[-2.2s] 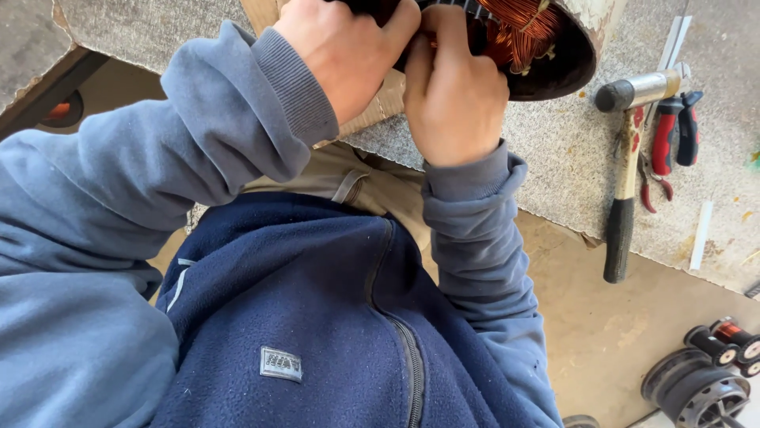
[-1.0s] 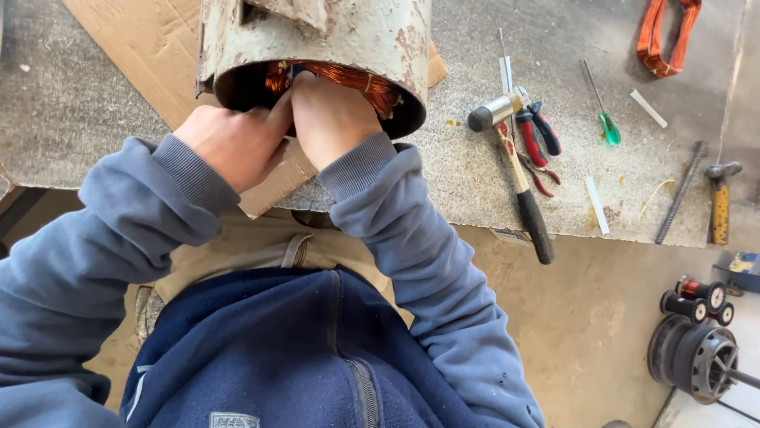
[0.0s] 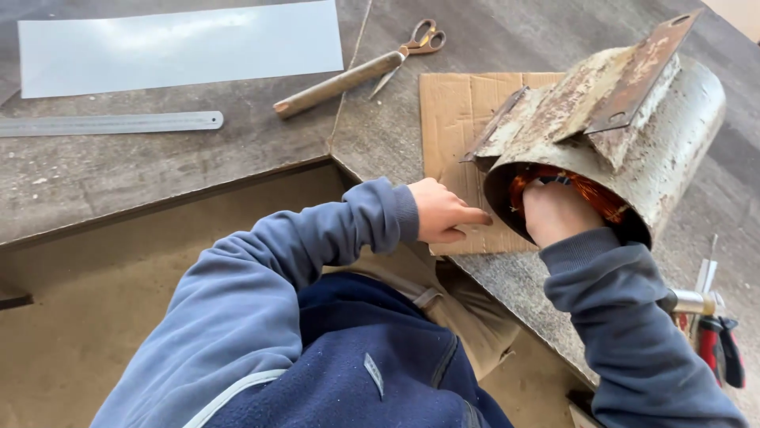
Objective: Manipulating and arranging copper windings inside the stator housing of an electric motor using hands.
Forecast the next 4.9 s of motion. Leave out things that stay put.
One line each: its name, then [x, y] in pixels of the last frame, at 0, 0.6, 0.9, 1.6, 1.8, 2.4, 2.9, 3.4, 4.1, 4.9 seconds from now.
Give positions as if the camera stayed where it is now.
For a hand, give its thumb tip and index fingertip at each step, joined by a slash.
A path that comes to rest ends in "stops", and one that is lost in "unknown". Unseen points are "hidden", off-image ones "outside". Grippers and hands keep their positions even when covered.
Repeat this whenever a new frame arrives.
rusty grey motor stator housing with copper windings: [608, 149] [598, 149] [601, 147] [593, 145] [593, 145] [556, 208] [532, 205] [531, 205] [580, 170] [591, 160]
left hand: [457, 236]/[489, 221] [460, 237]/[487, 223] [461, 238]/[489, 223] [457, 234]/[486, 214] [463, 228]/[485, 203] [501, 227]/[524, 198] [488, 215]/[502, 188] [492, 204]/[493, 192] [489, 215]/[499, 197] [490, 211]/[498, 204]
right hand: [535, 204]/[535, 206] [526, 207]/[530, 212] [527, 205]/[539, 209] [533, 267]/[542, 264] [545, 298]/[552, 284] [499, 278]/[508, 264] [490, 287]/[499, 276] [492, 266]/[503, 252] [511, 237]/[539, 208] [507, 231]/[540, 212]

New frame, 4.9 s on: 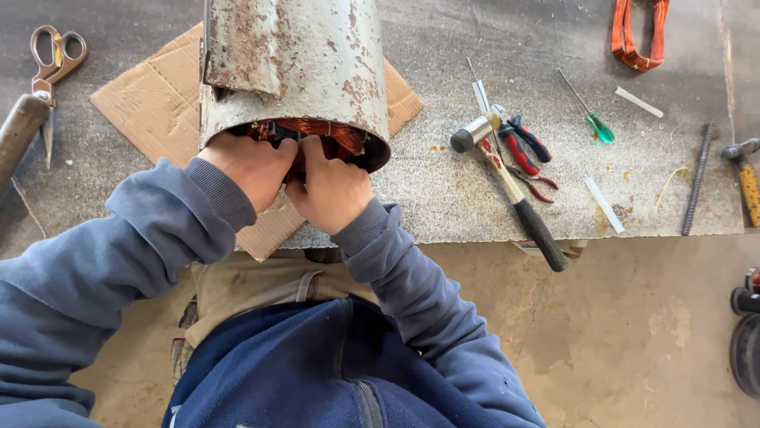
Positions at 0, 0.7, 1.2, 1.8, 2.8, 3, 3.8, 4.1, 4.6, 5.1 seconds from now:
rusty grey motor stator housing with copper windings: [294, 71] [291, 64] [294, 66] [298, 63] [308, 71] [308, 70] [310, 75] [309, 73] [308, 70] [299, 70]
left hand: [269, 173]/[273, 161] [271, 177]/[272, 155] [279, 178]/[274, 154] [270, 182]/[271, 154] [277, 172]/[279, 153] [281, 170]/[280, 158] [272, 185]/[279, 164] [257, 201]/[281, 184] [256, 204]/[287, 183] [259, 208]/[293, 187]
right hand: [294, 180]/[307, 143] [292, 181]/[304, 143] [293, 179]/[303, 143] [289, 186]/[298, 140] [294, 185]/[306, 149] [293, 189]/[302, 147] [280, 196]/[290, 150] [280, 195]/[288, 152] [286, 190]/[292, 152] [286, 196]/[287, 153]

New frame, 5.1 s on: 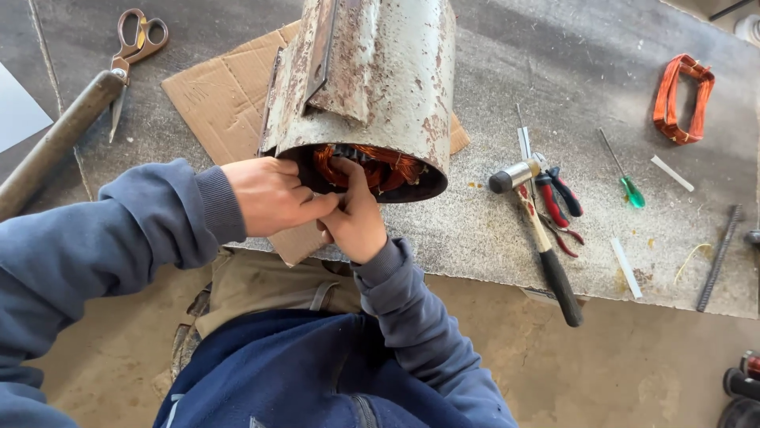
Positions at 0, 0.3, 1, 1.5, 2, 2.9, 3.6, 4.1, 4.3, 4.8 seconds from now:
left hand: [296, 210]/[332, 196] [294, 206]/[336, 189] [301, 210]/[332, 190] [300, 208]/[336, 190] [294, 208]/[332, 185] [289, 206]/[320, 179] [287, 207]/[322, 179] [294, 205]/[326, 179] [294, 205]/[330, 179] [293, 208]/[333, 184]
right hand: [323, 204]/[331, 162] [333, 192]/[334, 161] [334, 191]/[334, 159] [331, 195]/[332, 166] [335, 177]/[335, 163] [337, 171]/[341, 162] [340, 165]/[350, 166] [336, 165]/[340, 162] stops

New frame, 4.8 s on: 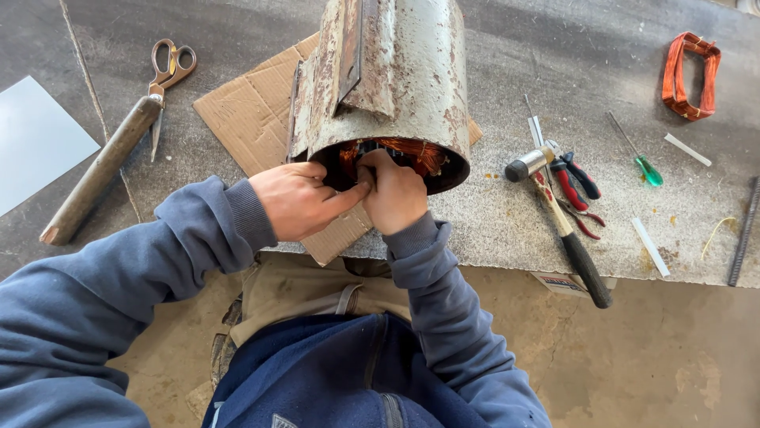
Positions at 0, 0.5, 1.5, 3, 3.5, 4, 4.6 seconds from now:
left hand: [326, 210]/[363, 185] [324, 210]/[362, 187] [326, 211]/[357, 194] [341, 195]/[351, 177] [355, 188]/[364, 173] [362, 180]/[371, 166] [354, 185]/[372, 161]
right hand: [361, 170]/[364, 164] [358, 168]/[363, 164] [358, 172]/[363, 164] [375, 179]/[373, 166] [368, 188]/[374, 169] [359, 198]/[368, 183] [361, 202]/[362, 184]

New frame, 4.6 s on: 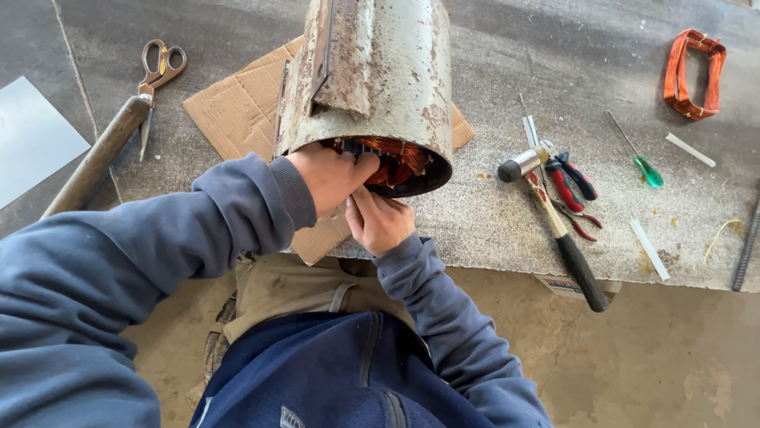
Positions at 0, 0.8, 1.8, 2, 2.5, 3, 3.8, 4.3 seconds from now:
left hand: [347, 183]/[364, 158] [335, 188]/[359, 157] [332, 188]/[368, 169] [331, 188]/[366, 171] [334, 185]/[379, 176] [335, 186]/[371, 164] [334, 193]/[370, 170] [333, 187]/[363, 165]
right hand: [352, 200]/[353, 182] [351, 203]/[356, 200] [348, 200]/[345, 181] [354, 195]/[351, 176] [367, 197]/[358, 173] [375, 203]/[366, 183] [371, 203]/[363, 187] [361, 204]/[357, 189]

